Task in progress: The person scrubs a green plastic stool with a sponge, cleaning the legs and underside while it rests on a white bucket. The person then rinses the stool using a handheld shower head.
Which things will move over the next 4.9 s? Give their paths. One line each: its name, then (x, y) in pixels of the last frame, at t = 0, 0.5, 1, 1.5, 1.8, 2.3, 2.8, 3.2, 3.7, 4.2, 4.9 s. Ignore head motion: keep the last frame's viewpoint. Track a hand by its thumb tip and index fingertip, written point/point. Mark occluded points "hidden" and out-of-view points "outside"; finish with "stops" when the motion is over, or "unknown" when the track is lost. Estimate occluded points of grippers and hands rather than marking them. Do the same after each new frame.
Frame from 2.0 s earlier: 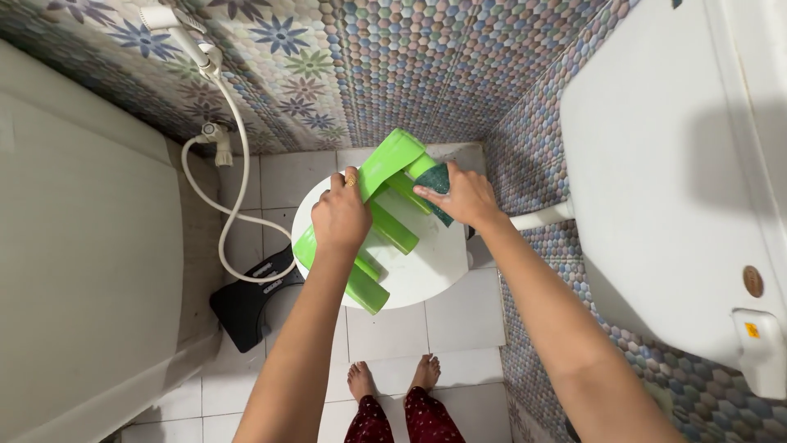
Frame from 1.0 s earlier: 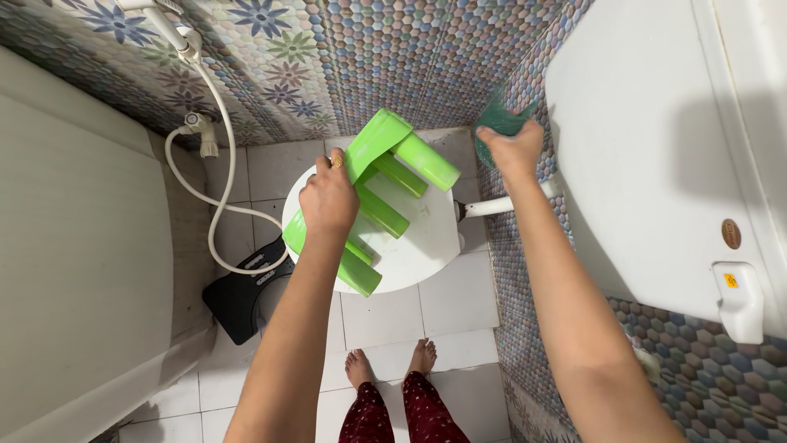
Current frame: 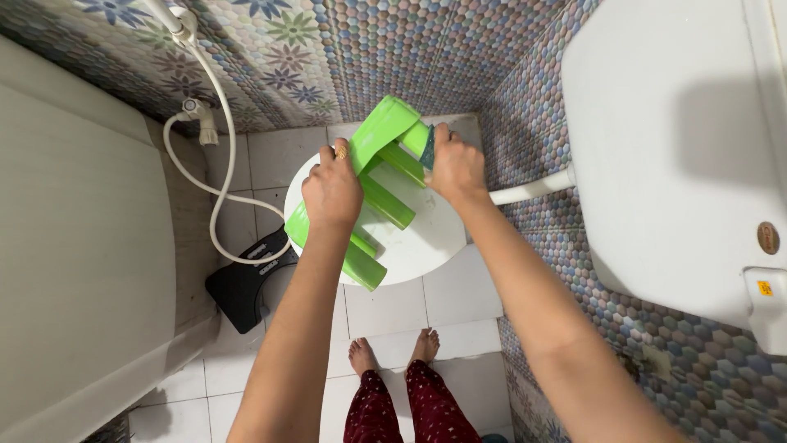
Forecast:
green plastic stool: (365, 182) (369, 184) (367, 179) (367, 182) (369, 180) (368, 180) (372, 172) (370, 166) (368, 174) (371, 189) (368, 190)
dark green scouring pad: (428, 150) (444, 165) (432, 142) (449, 160) (440, 155) (430, 139) (401, 111) (418, 124) (441, 140) (463, 123) (430, 116)
left hand: (341, 174)/(338, 149) (343, 170)/(342, 154) (343, 164)/(343, 144) (341, 163)/(340, 144) (342, 165)/(341, 142) (344, 164)/(341, 145) (345, 160)/(336, 144) (347, 163)/(337, 146) (343, 171)/(340, 154) (347, 181)/(355, 140) (346, 183)/(355, 139)
right hand: (430, 172)/(443, 134) (428, 175)/(440, 154) (434, 159)/(449, 127) (429, 170)/(432, 155) (425, 165)/(446, 145) (430, 161)/(446, 123) (411, 114)/(416, 93) (392, 114)/(403, 94) (409, 142)/(408, 146) (451, 115)/(452, 104) (419, 121)/(413, 110)

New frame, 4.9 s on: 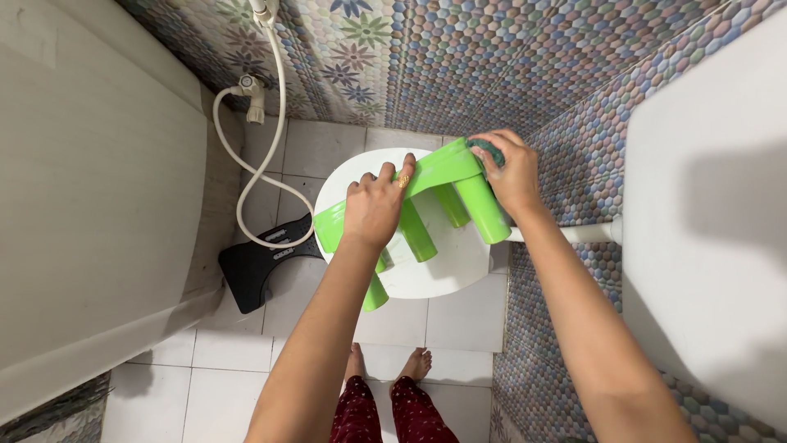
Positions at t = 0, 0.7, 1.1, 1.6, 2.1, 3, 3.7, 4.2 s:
green plastic stool: (408, 207) (409, 207) (408, 208) (407, 209) (397, 213) (408, 211) (410, 208) (391, 218)
dark green scouring pad: (487, 151) (481, 154) (482, 153) (456, 161) (468, 158) (429, 181) (426, 166) (483, 202)
left hand: (389, 195)/(409, 155) (387, 194)/(409, 157) (389, 195)/(408, 161) (393, 189)/(393, 163) (369, 228)/(322, 226) (372, 231)/(316, 223) (376, 220)/(323, 244) (403, 241)/(381, 226)
right hand: (475, 154)/(472, 141) (472, 154)/(475, 141) (474, 151)/(477, 140) (451, 160)/(453, 142) (460, 155)/(463, 142) (429, 186)/(421, 167) (420, 164)/(421, 150) (470, 193)/(479, 185)

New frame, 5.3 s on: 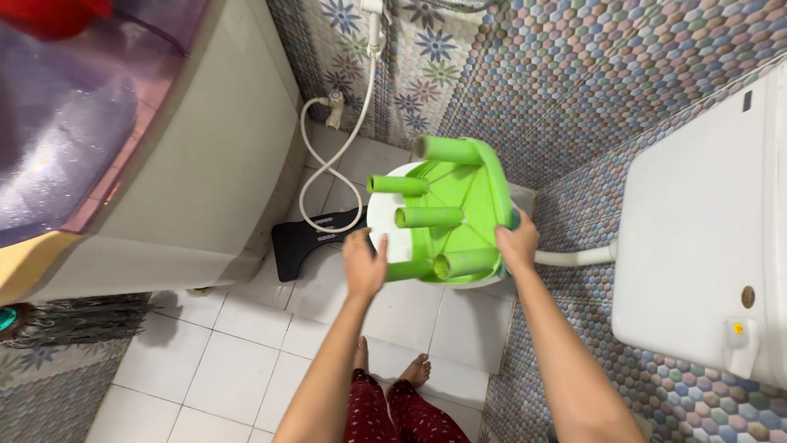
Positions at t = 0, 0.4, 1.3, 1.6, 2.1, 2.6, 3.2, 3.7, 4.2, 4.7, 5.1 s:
green plastic stool: (453, 212) (443, 210) (414, 168) (405, 144) (390, 130) (409, 133) (438, 138) (418, 143) (395, 150) (398, 115) (397, 120)
dark green scouring pad: (514, 220) (520, 276) (552, 227) (543, 208) (527, 191) (500, 206) hidden hidden (490, 201) (548, 197) (564, 184)
left hand: (386, 238)/(370, 230) (343, 211)/(352, 220) (342, 176)/(339, 154) (335, 158)/(324, 136) (331, 154)/(311, 130) (335, 148)/(324, 116) (354, 145)/(348, 93) (336, 166)/(324, 117) (321, 185)/(306, 145) (320, 163)/(296, 114) (318, 179)/(303, 135)
right hand: (502, 225)/(511, 207) (525, 227)/(511, 228) (567, 209)/(544, 203) (554, 186)/(534, 186) (532, 173)/(533, 158) (447, 225)/(454, 210) (487, 234)/(483, 208) (476, 228)/(466, 205) (482, 230)/(478, 224) (539, 218)/(531, 215) (554, 167)/(576, 159)

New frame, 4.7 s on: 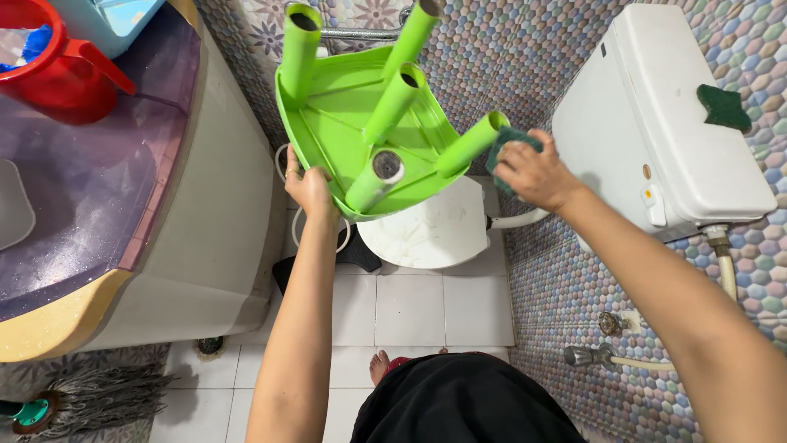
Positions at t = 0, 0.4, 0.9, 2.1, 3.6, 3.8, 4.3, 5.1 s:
green plastic stool: (375, 123) (374, 130) (368, 125) (386, 138) (394, 185) (401, 175) (423, 176) (427, 198)
dark green scouring pad: (508, 154) (517, 142) (492, 162) (411, 172) (423, 173) (445, 171) (472, 211) (466, 191)
left hand: (322, 175)/(293, 142) (321, 192)/(300, 161) (339, 206)/(311, 175) (326, 182)/(323, 174) (347, 195)/(336, 212) (360, 203)/(365, 215) (403, 219)/(386, 219) (401, 227)/(382, 225)
right hand: (506, 173)/(499, 171) (506, 131)/(520, 121) (487, 117)/(472, 124) (405, 178)/(408, 164) (429, 150)/(419, 154) (449, 144)/(439, 156) (460, 198)/(461, 205) (475, 183)/(474, 184)

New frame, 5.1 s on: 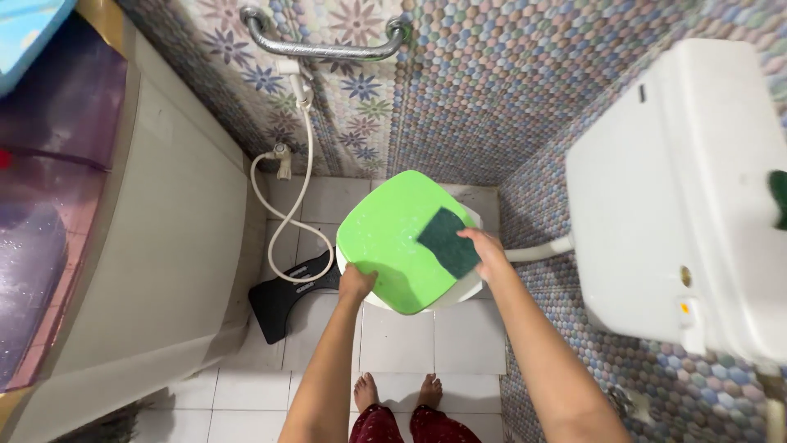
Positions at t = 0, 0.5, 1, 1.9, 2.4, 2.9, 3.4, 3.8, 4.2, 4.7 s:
green plastic stool: (406, 240) (377, 244) stops
dark green scouring pad: (449, 242) (488, 136) (639, 117) (726, 116) stops
white handheld shower head with hose: (294, 79) (294, 79) (294, 79) (294, 79) (294, 79) (294, 79) (294, 79) (294, 79) (294, 79) (272, 78)
left hand: (376, 274)/(355, 267) (460, 141)/(450, 136) (611, 141)/(597, 111) (413, 99)/(409, 93) (182, 193)/(188, 200) outside (110, 222)/(111, 221) (234, 188)/(230, 186) (290, 145)/(278, 139) (289, 87)/(277, 84)
right hand: (461, 232)/(459, 229) (508, 141)/(511, 125) (663, 150)/(680, 127) (480, 104)/(481, 93) (268, 157)/(262, 150) outside/(50, 219) (138, 180)/(137, 172) (275, 159)/(274, 152) (316, 152)/(314, 145) (350, 146)/(348, 140)

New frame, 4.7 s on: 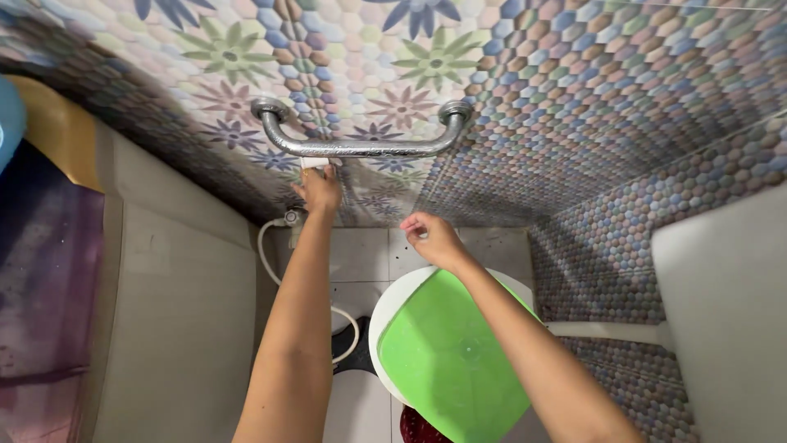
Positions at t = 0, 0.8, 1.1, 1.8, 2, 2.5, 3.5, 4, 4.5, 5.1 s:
white handheld shower head with hose: (316, 167) (406, 265) (401, 300) (365, 387) (400, 411) outside outside outside outside outside
left hand: (329, 166)/(316, 163) (403, 259)/(401, 238) (401, 314)/(406, 295) (366, 365)/(370, 350) (396, 379)/(397, 361) outside outside outside outside (534, 422)/(510, 413)
right hand: (409, 235)/(405, 228) (392, 239)/(398, 244) (393, 254)/(408, 227) (501, 272)/(492, 261) (542, 282)/(523, 279) (552, 301)/(532, 284) (505, 331)/(490, 315) (551, 335)/(506, 332) (592, 359)/(562, 370) (554, 434)/(499, 427)

